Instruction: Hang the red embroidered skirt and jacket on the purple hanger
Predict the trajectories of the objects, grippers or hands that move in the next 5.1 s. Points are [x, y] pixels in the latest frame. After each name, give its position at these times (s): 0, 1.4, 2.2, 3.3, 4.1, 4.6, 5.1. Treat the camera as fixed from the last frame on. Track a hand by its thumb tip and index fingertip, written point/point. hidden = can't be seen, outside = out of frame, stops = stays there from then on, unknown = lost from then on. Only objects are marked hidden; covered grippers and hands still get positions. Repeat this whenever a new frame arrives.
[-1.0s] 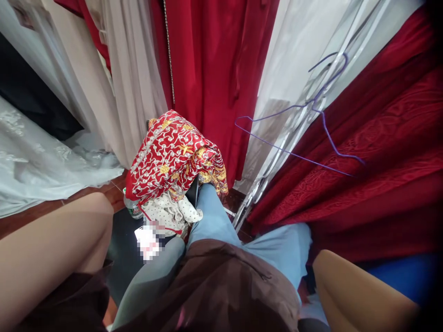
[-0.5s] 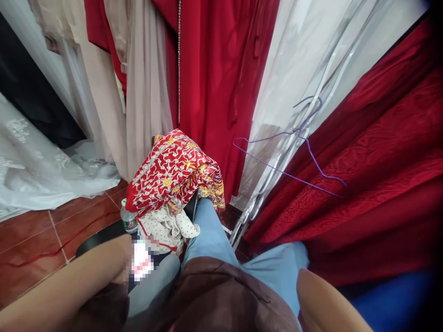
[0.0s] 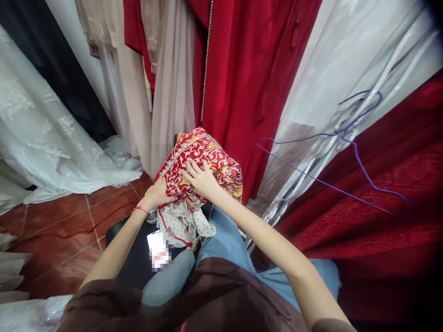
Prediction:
red embroidered skirt: [197, 168] [270, 186] [268, 217] [269, 219] [276, 226] [289, 231] [300, 234]
purple wire hanger: [336, 160] [336, 160] [336, 160] [336, 160] [336, 160] [322, 164] [326, 167]
left hand: [177, 198]/[169, 179] [259, 120]/[259, 119] [279, 165]/[271, 163] [274, 162]/[263, 160] [266, 172]/[260, 170] [288, 173]/[292, 162] [297, 179]/[291, 177]
right hand: [190, 181]/[181, 170] [353, 163]/[349, 161] [310, 226]/[297, 216] [310, 233]/[309, 223] [378, 233]/[365, 222] [402, 242]/[394, 241] outside/[441, 249]

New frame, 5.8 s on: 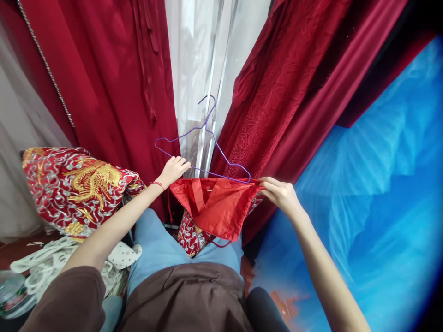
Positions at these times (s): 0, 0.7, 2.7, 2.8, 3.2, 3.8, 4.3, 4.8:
red embroidered skirt: [211, 211] [206, 201] [192, 198] [190, 197] [191, 198] [196, 200] [198, 201] [198, 193]
purple wire hanger: [204, 151] [201, 147] [198, 145] [197, 143] [201, 144] [203, 147] [204, 145] [204, 141]
right hand: [259, 188]/[258, 190] [239, 155]/[235, 158] [225, 155]/[224, 151] [224, 156]/[222, 150] [229, 156]/[226, 150] [231, 156]/[232, 148] [220, 172]/[216, 159] [219, 147]/[216, 150]

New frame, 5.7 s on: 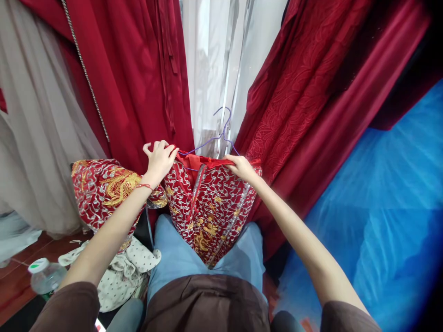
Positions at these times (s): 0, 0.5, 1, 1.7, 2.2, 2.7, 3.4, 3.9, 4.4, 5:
red embroidered skirt: [210, 205] [209, 204] [216, 199] [217, 200] [221, 196] stops
left hand: [176, 150]/[177, 152] [173, 147]/[174, 148] [206, 151]/[206, 156] [209, 143]/[207, 155] [208, 144]/[206, 157] [208, 145]/[206, 159] stops
right hand: [226, 165]/[223, 167] [220, 160]/[219, 164] [229, 150]/[229, 155] [214, 152]/[218, 156] [201, 200]/[202, 203] [200, 198]/[200, 203] [200, 196]/[200, 199] [203, 193]/[204, 195] [206, 193]/[205, 195] [207, 191]/[207, 194]

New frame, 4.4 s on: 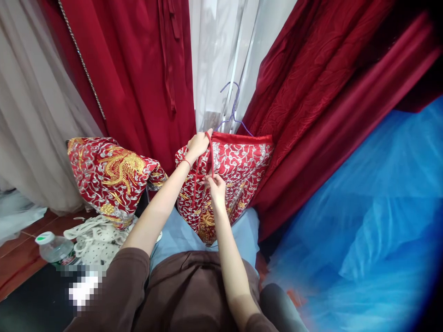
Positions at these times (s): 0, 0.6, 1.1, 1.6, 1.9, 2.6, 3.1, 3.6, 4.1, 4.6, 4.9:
left hand: [213, 127]/[210, 143] [214, 128]/[211, 142] [213, 128]/[211, 143] [213, 128]/[211, 143] [213, 128]/[211, 143] [213, 128]/[211, 145] [214, 128]/[211, 144] [213, 128]/[210, 143] [213, 128]/[210, 143] [205, 129]/[212, 138] [208, 136]/[213, 132]
right hand: [208, 177]/[207, 178] [209, 174]/[209, 177] [207, 174]/[209, 178] [206, 172]/[207, 176] [208, 171]/[208, 176] [204, 169]/[202, 175] [207, 167]/[205, 170] [208, 165]/[206, 172] [204, 166]/[201, 170] [204, 164]/[205, 169] [205, 165]/[204, 167]

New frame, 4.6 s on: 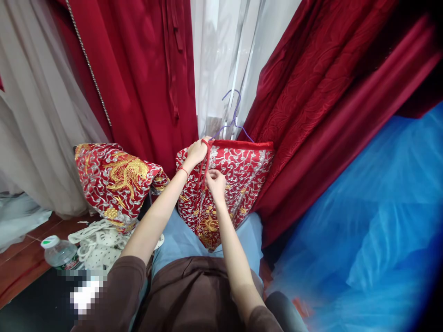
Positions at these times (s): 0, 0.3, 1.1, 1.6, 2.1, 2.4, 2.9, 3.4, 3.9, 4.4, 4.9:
left hand: [207, 134]/[214, 143] [210, 141]/[214, 137] [201, 175]/[197, 174] [203, 173]/[203, 172] [214, 209]/[219, 206] [197, 133]/[188, 128] [184, 139]/[183, 142] [183, 135]/[179, 138] [185, 130]/[183, 135] unknown
right hand: [206, 169]/[207, 173] [206, 169]/[206, 171] [200, 169]/[202, 174] [203, 159]/[205, 164] [258, 147]/[260, 149] [262, 149]/[269, 151] [265, 151]/[265, 149] [266, 145]/[265, 145] [261, 136]/[258, 136] [202, 168]/[203, 169] [205, 158]/[201, 162]

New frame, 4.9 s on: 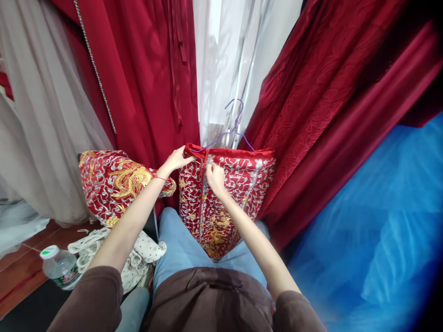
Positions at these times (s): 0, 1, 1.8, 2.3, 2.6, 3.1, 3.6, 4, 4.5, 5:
left hand: [195, 156]/[194, 151] [199, 177]/[200, 173] [202, 171]/[199, 169] [199, 170]/[199, 169] [199, 168]/[201, 168] [202, 169]/[202, 174] [206, 159]/[203, 164] [208, 180]/[212, 184] [201, 173]/[204, 179] [200, 175]/[202, 177]
right hand: [209, 164]/[204, 169] [203, 168]/[202, 168] [207, 169]/[199, 166] [206, 170]/[195, 168] [206, 165]/[201, 164] [209, 153]/[204, 151] [220, 172]/[218, 179] [205, 195]/[204, 198] [221, 196]/[217, 197] [211, 177]/[209, 173]

